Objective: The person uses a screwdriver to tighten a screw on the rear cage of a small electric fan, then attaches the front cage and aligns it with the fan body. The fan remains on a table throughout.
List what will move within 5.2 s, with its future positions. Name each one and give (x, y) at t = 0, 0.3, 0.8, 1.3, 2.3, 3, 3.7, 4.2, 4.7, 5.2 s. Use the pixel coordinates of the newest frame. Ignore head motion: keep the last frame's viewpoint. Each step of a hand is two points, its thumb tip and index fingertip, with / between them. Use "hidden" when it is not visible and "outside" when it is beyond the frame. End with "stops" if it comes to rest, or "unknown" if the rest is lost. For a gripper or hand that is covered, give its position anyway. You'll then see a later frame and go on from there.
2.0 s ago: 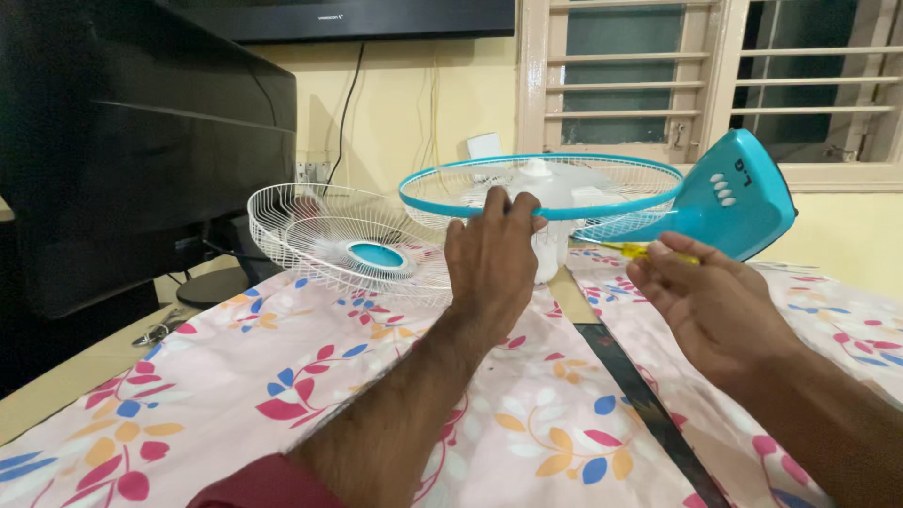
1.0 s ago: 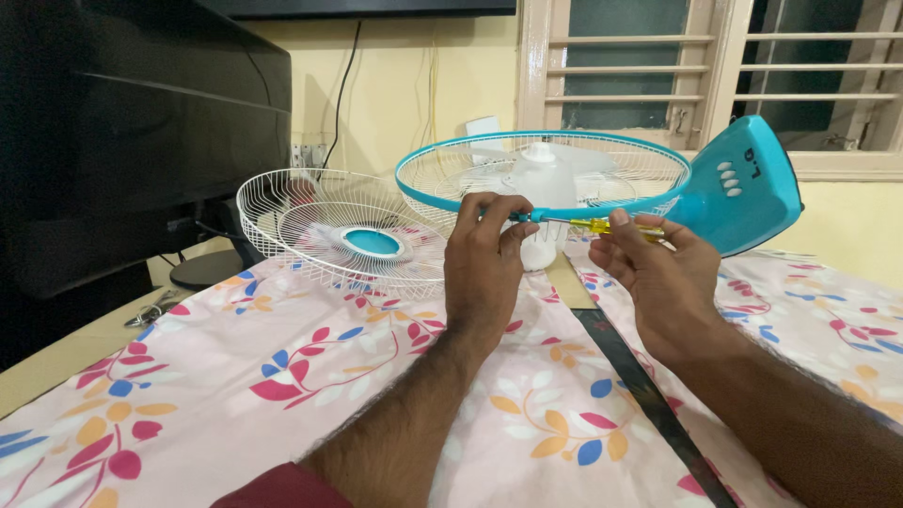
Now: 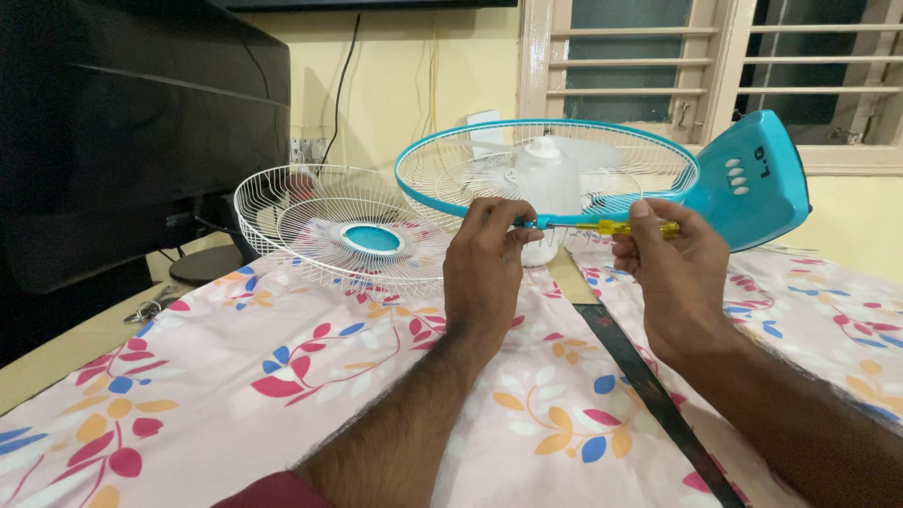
left hand: (521, 234)/(534, 215) (528, 233)/(530, 218) (529, 230)/(515, 222) (524, 229)/(518, 217) (523, 228)/(517, 216) (528, 231)/(518, 221) (524, 235)/(536, 211) stops
right hand: (635, 211)/(637, 212) (648, 208)/(645, 204) (653, 208)/(656, 197) (650, 220)/(654, 208) (659, 233)/(668, 208) (659, 212)/(656, 208) (650, 231)/(652, 215) (651, 218)/(666, 216) (652, 219)/(665, 219) (653, 220)/(661, 222)

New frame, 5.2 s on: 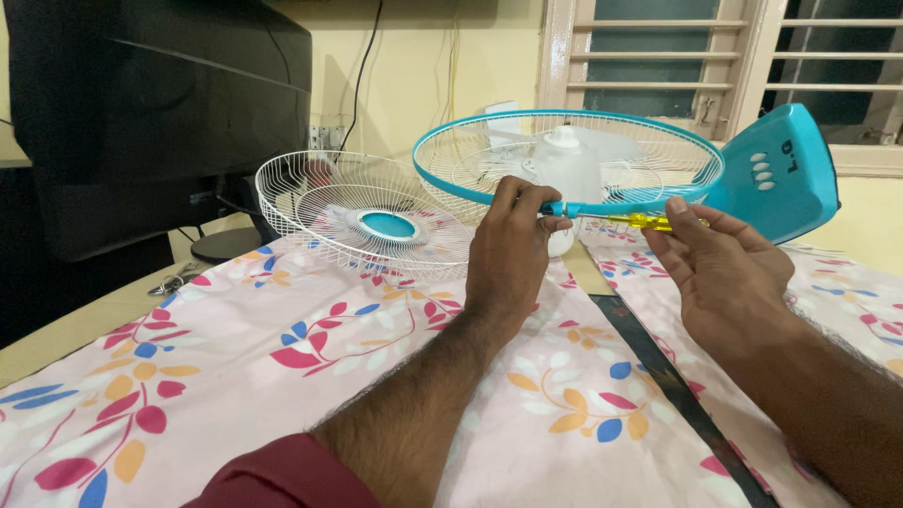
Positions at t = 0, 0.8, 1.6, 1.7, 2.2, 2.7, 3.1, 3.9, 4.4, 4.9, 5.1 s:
right hand: (679, 209)/(686, 212) (687, 209)/(685, 198) (686, 205)/(675, 207) (697, 196)/(696, 211) (699, 205)/(680, 197) (687, 188)/(676, 223) (700, 201)/(678, 224) (684, 208)/(664, 238) (711, 188)/(674, 210) (701, 202)/(685, 258) (695, 201)/(677, 227)

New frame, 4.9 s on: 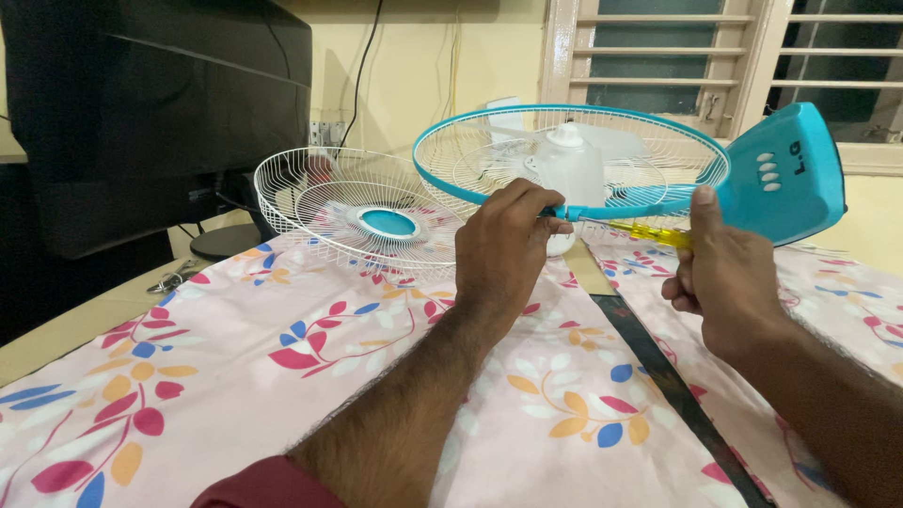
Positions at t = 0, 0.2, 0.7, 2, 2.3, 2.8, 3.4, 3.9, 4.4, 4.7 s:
yellow screwdriver: (643, 231) (646, 222) (647, 222) (642, 219) (644, 225) (640, 219) (667, 222) (665, 219) (656, 223) (648, 204)
left hand: (561, 223)/(557, 205) (560, 222)/(558, 207) (564, 224)/(559, 209) (561, 223)/(556, 208) (561, 223)/(558, 208) (554, 222)/(552, 205) (544, 233)/(573, 208) (507, 218)/(544, 191) (535, 266)/(553, 249) (564, 245)/(555, 214)
right hand: (705, 201)/(689, 258) (699, 200)/(680, 226) (693, 188)/(681, 245) (702, 199)/(685, 217) (702, 192)/(683, 247) (688, 190)/(678, 247) (718, 208)/(703, 243) (715, 206)/(705, 242) (719, 205)/(686, 236) (710, 195)/(669, 219)

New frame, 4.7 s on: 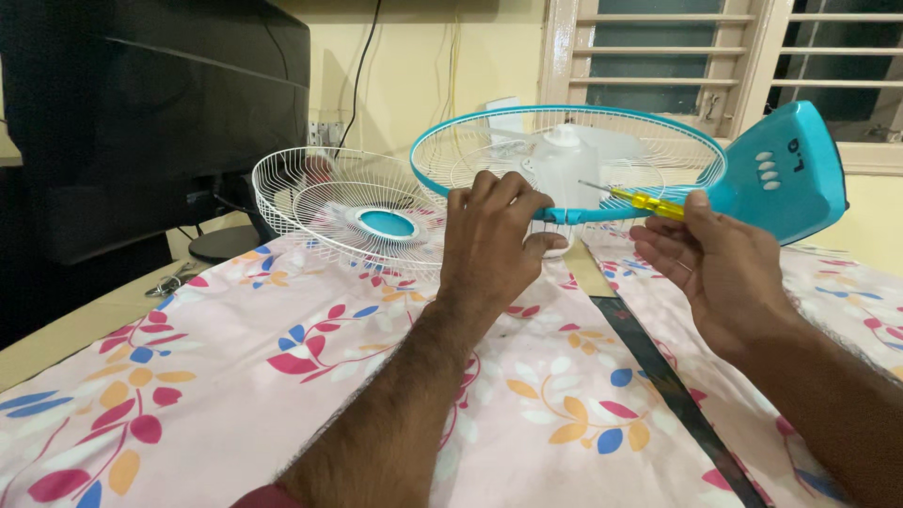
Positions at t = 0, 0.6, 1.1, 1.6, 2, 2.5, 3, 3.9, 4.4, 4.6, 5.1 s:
left hand: (560, 243)/(550, 212) (537, 213)/(551, 197) (542, 216)/(552, 196) (568, 222)/(558, 200) (566, 221)/(558, 200) (568, 222)/(558, 200) (566, 219)/(560, 201) (559, 218)/(553, 202) (558, 217)/(551, 205) (559, 216)/(553, 204) (563, 222)/(555, 206)
right hand: (704, 192)/(664, 216) (706, 200)/(689, 207) (685, 203)/(670, 217) (688, 194)/(670, 210) (688, 196)/(673, 212) (682, 201)/(670, 216) (686, 197)/(662, 194) (680, 206)/(664, 198) (677, 223)/(673, 202) (679, 212)/(661, 219) (679, 220)/(664, 204)

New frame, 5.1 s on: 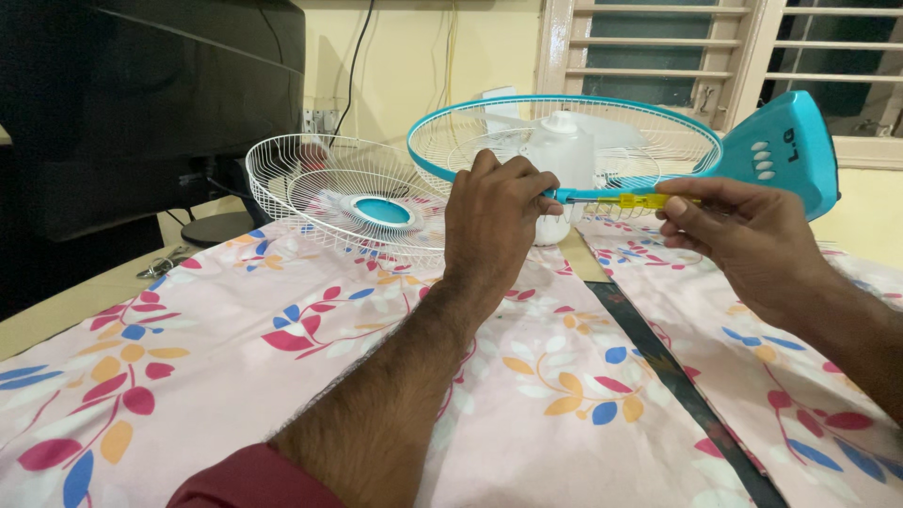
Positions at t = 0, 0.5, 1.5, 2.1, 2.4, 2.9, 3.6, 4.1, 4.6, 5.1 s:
right hand: (677, 208)/(662, 193) (680, 191)/(665, 192) (693, 189)/(670, 191) (686, 200)/(674, 180) (693, 200)/(678, 189) (693, 198)/(678, 181) (703, 180)/(680, 179) (709, 183)/(692, 181) (701, 183)/(688, 185) (700, 184)/(687, 180)

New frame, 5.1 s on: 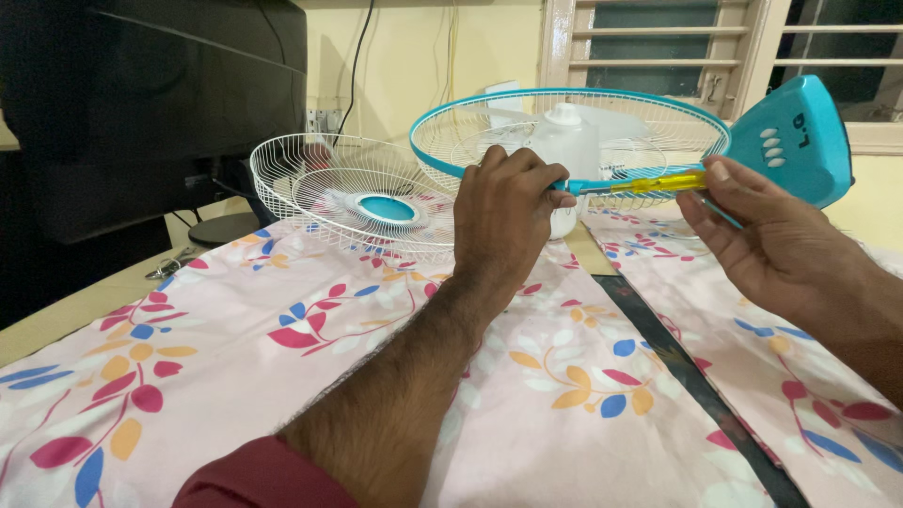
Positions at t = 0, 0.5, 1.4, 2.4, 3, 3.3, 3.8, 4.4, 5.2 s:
right hand: (713, 174)/(699, 170) (716, 189)/(706, 169) (709, 195)/(710, 168) (707, 192)/(705, 164) (710, 179)/(699, 182) (696, 196)/(682, 181) (721, 180)/(709, 173) (730, 159)/(708, 169) (717, 180)/(713, 159)

